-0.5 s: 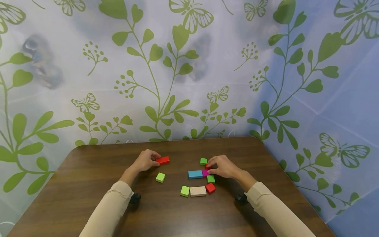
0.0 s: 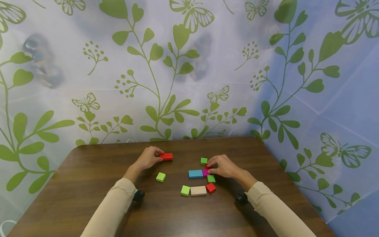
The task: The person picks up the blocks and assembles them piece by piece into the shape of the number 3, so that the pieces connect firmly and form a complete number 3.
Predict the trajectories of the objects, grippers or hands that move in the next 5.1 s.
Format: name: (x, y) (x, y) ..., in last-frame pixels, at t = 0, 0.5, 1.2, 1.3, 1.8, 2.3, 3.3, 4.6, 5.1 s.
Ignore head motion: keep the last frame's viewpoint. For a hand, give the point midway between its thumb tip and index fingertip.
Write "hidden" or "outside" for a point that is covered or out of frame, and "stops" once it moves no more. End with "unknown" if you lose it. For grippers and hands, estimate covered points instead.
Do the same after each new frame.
long red block: (166, 157) (170, 155) (178, 153) (179, 153) (186, 156) (191, 158) (194, 160) stops
left hand: (165, 157) (169, 155) (178, 154) (179, 154) (186, 156) (190, 158) stops

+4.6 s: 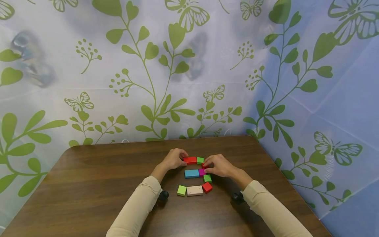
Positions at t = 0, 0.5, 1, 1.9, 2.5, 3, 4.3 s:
left hand: (190, 162) (188, 160) (179, 158) (167, 161) (158, 169) (158, 179) (159, 177)

